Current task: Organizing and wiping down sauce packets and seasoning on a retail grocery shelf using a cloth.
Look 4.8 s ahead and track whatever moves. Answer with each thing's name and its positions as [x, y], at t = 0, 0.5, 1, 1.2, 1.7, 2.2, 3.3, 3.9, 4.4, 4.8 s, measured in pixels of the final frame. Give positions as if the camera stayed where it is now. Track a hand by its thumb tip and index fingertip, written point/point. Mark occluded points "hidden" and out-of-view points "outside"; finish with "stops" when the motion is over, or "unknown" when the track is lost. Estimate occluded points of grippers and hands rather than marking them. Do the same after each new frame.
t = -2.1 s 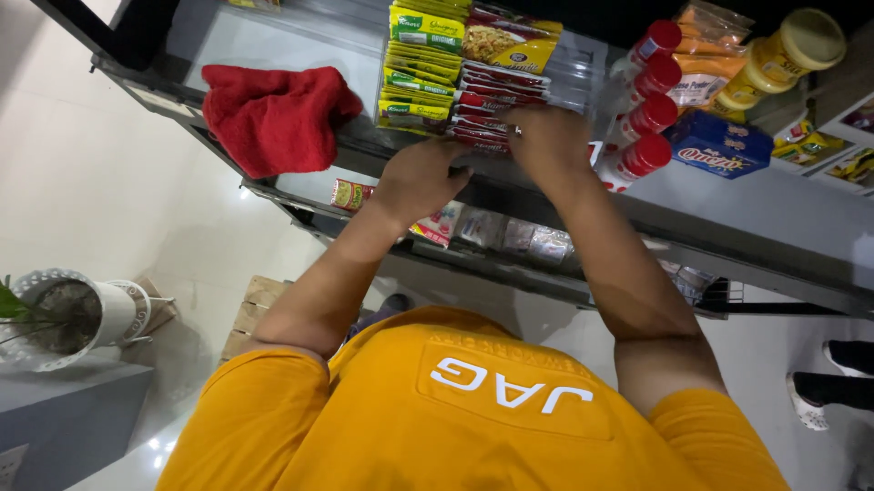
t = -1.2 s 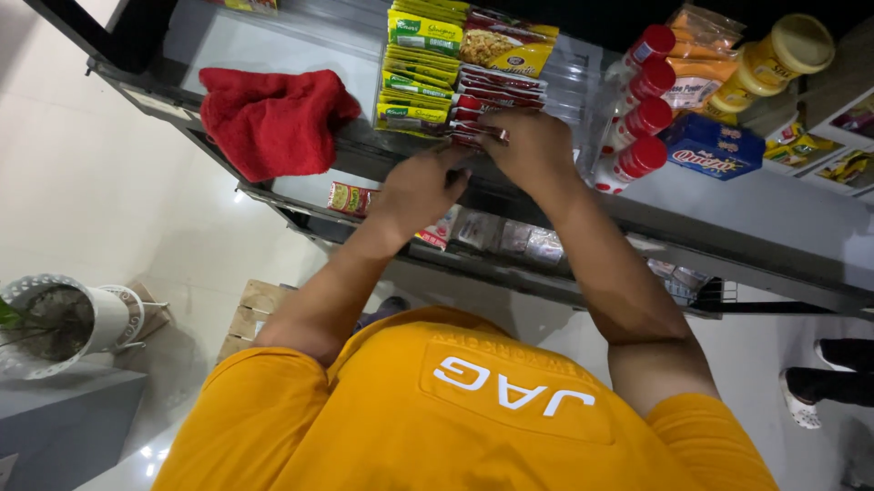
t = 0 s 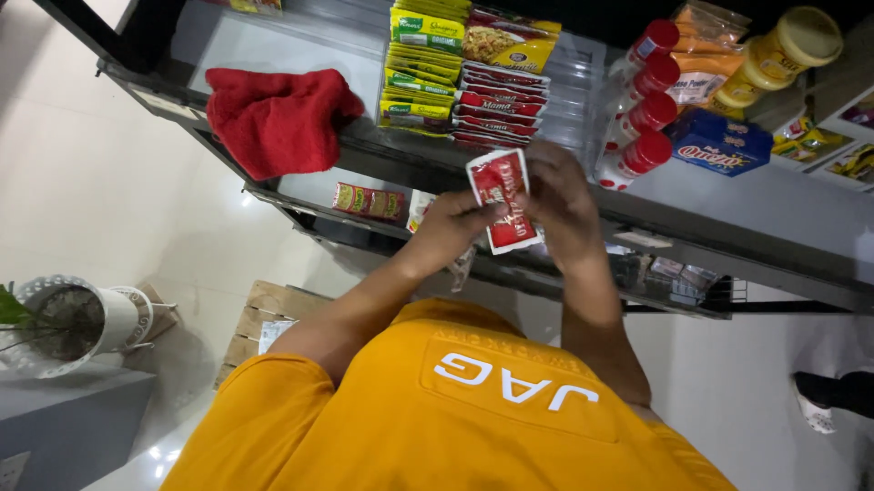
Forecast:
single red oyster sauce sachet: [503, 200] [470, 170] [497, 32] [524, 24] [519, 37] [522, 52] [516, 54] [516, 57] [484, 79] [484, 79]
strip of red and white oyster sauce sachets: [462, 266] [443, 243] hidden hidden hidden hidden [387, 152] [397, 153] [442, 132] [454, 213]
left hand: [501, 215]/[503, 212] [470, 187]/[469, 180] [461, 24]/[457, 20] [489, 3]/[483, 3] [500, 11]/[489, 8] [499, 34]/[493, 33] [476, 41]/[477, 40] [483, 50]/[471, 48] [496, 17]/[515, 41] [395, 77]/[414, 101]
right hand: [505, 195]/[524, 156] [497, 212]/[508, 186] [496, 105]/[497, 72] [489, 107]/[508, 56] [488, 97]/[501, 53] [495, 97]/[500, 60] [532, 66]/[531, 50] [542, 65]/[539, 56] [459, 174]/[479, 97] [485, 224]/[485, 222]

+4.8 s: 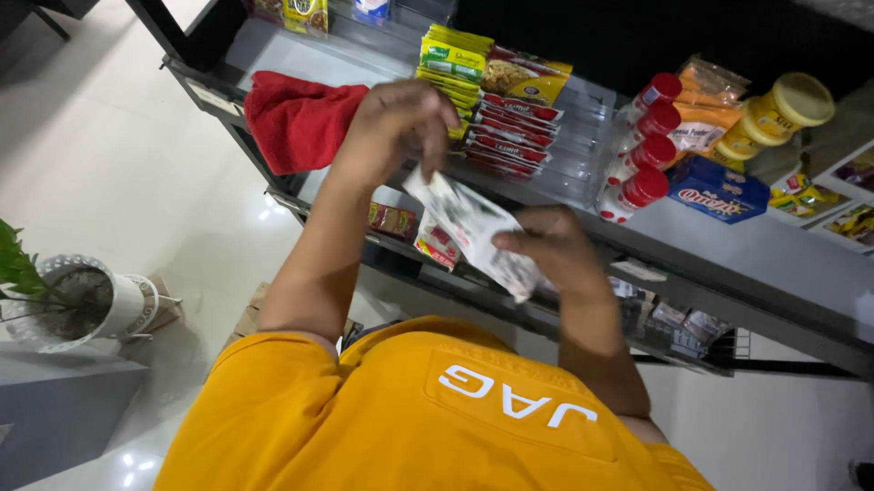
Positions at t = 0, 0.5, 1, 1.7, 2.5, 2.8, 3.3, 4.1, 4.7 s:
strip of red and white oyster sauce sachets: [474, 232] [482, 287] [488, 297] [494, 308] [510, 325] [491, 278] [535, 307] [529, 302] [516, 307]
left hand: [433, 101]/[448, 123] [489, 271]/[498, 257] [505, 294]/[510, 283] [518, 306]/[520, 300] [534, 300]/[530, 299] [516, 256]/[519, 247] [493, 252]/[481, 256] [523, 270]/[522, 266] [519, 289]/[527, 279]
right hand: [502, 246]/[502, 244] [506, 298]/[508, 278] [534, 299]/[531, 285] [543, 309]/[547, 297] [557, 296]/[562, 312] [507, 338]/[544, 235] [559, 258]/[546, 247] [538, 268]/[531, 254] [540, 302]/[539, 291]

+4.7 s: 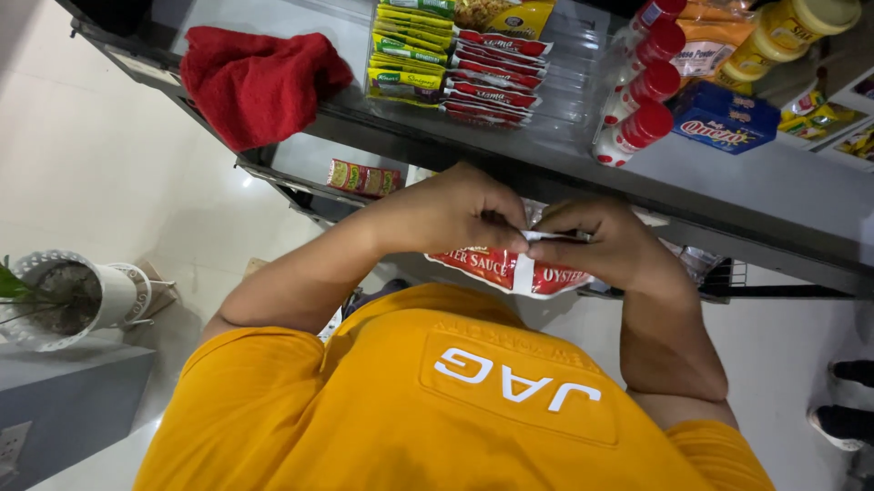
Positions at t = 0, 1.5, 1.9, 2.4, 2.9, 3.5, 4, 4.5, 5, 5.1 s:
strip of red and white oyster sauce sachets: [512, 269] [490, 308] [513, 323] [538, 327] [521, 290] [522, 310] [472, 292] [430, 338] [430, 394] [423, 399]
left hand: [514, 250]/[522, 239] [490, 321]/[471, 299] [526, 327]/[479, 316] [566, 299]/[504, 296] [522, 262]/[526, 252] [523, 261]/[516, 267] [493, 251]/[505, 244] [440, 294]/[443, 294] [445, 331]/[447, 330] [431, 331]/[431, 333]
right hand: [537, 261]/[535, 249] [531, 298]/[530, 302] [546, 315]/[555, 309] [563, 272]/[579, 293] [602, 245]/[571, 256] [528, 276]/[552, 293] [517, 267]/[517, 274] [458, 305]/[472, 308] [455, 340]/[482, 333] [451, 328]/[468, 321]

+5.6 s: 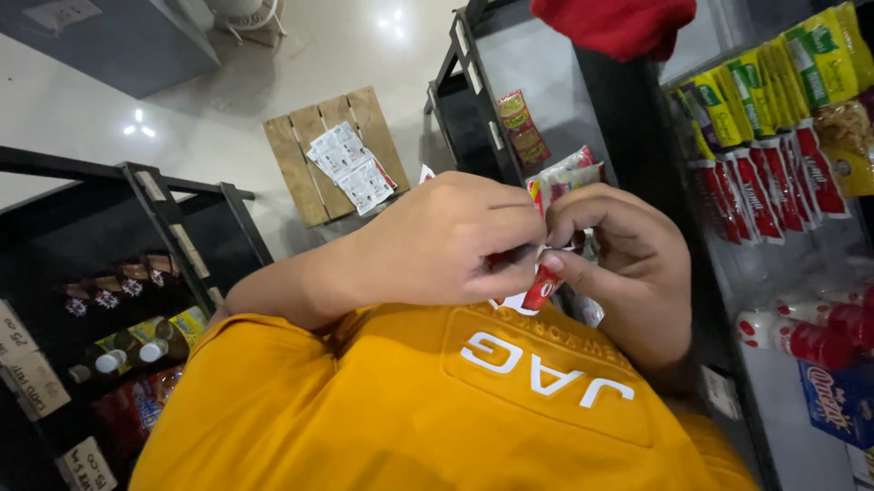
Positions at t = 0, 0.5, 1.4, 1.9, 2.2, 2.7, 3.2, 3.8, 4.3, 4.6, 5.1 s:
red cloth: [615, 23] [615, 23] [615, 23] [615, 23] [615, 23] [615, 23] [615, 23] outside outside outside outside
strip of red and white oyster sauce sachets: [533, 286] [540, 273] [532, 266] [478, 261] [442, 227] [402, 203] stops
clear tray of yellow-green and red sachets: [778, 164] [778, 164] [778, 164] [778, 164] [778, 164] [778, 164] [778, 164] [778, 164] [778, 164] outside outside
left hand: [531, 260]/[509, 251] [535, 244]/[519, 247] [530, 219]/[535, 214] [476, 247]/[480, 225] [440, 218]/[426, 192] [408, 209]/[406, 203] [558, 154]/[585, 115] [729, 181]/[770, 140] outside/[861, 157] outside outside
right hand: [549, 270]/[556, 251] [546, 269]/[561, 248] [542, 227]/[557, 229] [490, 242]/[468, 239] [477, 239]/[463, 237] [499, 212]/[480, 209] [609, 147]/[551, 131] [680, 230]/[808, 190] outside [868, 392]/outside [850, 379]/[858, 378]

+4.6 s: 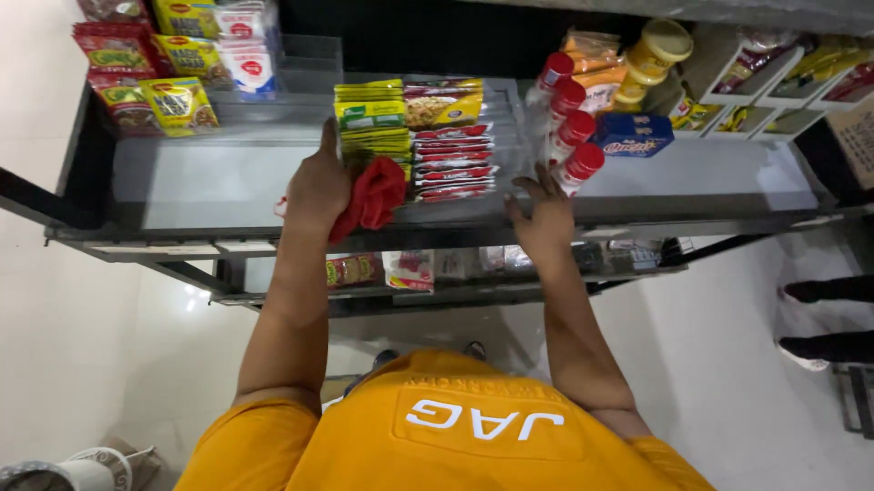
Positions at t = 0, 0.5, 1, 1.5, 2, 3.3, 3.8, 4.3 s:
red cloth: [371, 196] [354, 187] [345, 193] [301, 196] [294, 213] [39, 393] [245, 290] [482, 269]
clear tray of yellow-green and red sachets: [434, 142] [435, 139] [452, 146] [465, 146] stops
clear tray of red, yellow and white seasoning packets: [212, 71] [212, 71] [212, 71] [220, 99] [206, 140] stops
bunch of red Ginisa seasoning packets: [112, 7] [112, 7] [112, 7] [112, 7] [112, 7] [64, 115] [320, 276] [521, 248]
left hand: [353, 163]/[327, 126] [337, 156]/[327, 118] [334, 171]/[337, 133] [259, 154]/[252, 144] [243, 189]/[249, 195] outside [191, 298]/[236, 260] [495, 258]/[467, 235]
right hand: [508, 201]/[516, 186] [504, 200]/[508, 193] [504, 204]/[513, 198] [342, 258]/[322, 229] [315, 257]/[322, 235] [30, 119]/[33, 111] [315, 281]/[338, 275] [496, 290]/[514, 258]

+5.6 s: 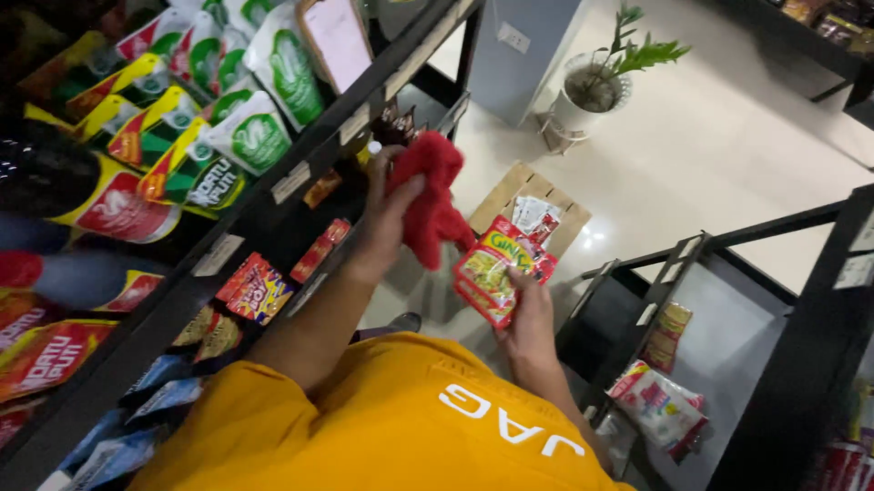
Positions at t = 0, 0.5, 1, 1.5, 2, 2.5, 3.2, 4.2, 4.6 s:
red cloth: [429, 195] [415, 225] [534, 265] [634, 359] [749, 332] [737, 409] outside [746, 484] [748, 476]
bunch of red Ginisa seasoning packets: [503, 269] [481, 250] [572, 316] [634, 412] [704, 464] [701, 489] [672, 459] outside outside
left hand: [431, 171]/[412, 146] [427, 214]/[413, 171] [550, 275]/[540, 254] [630, 384]/[654, 332] [786, 308]/[782, 327] [794, 442]/[784, 440] outside outside outside
right hand: [511, 270]/[513, 263] [458, 253]/[473, 235] [535, 302]/[565, 301] [600, 377]/[635, 379] [681, 450]/[722, 469] [676, 464]/[703, 473] [660, 432]/[671, 433] outside/[705, 490] outside

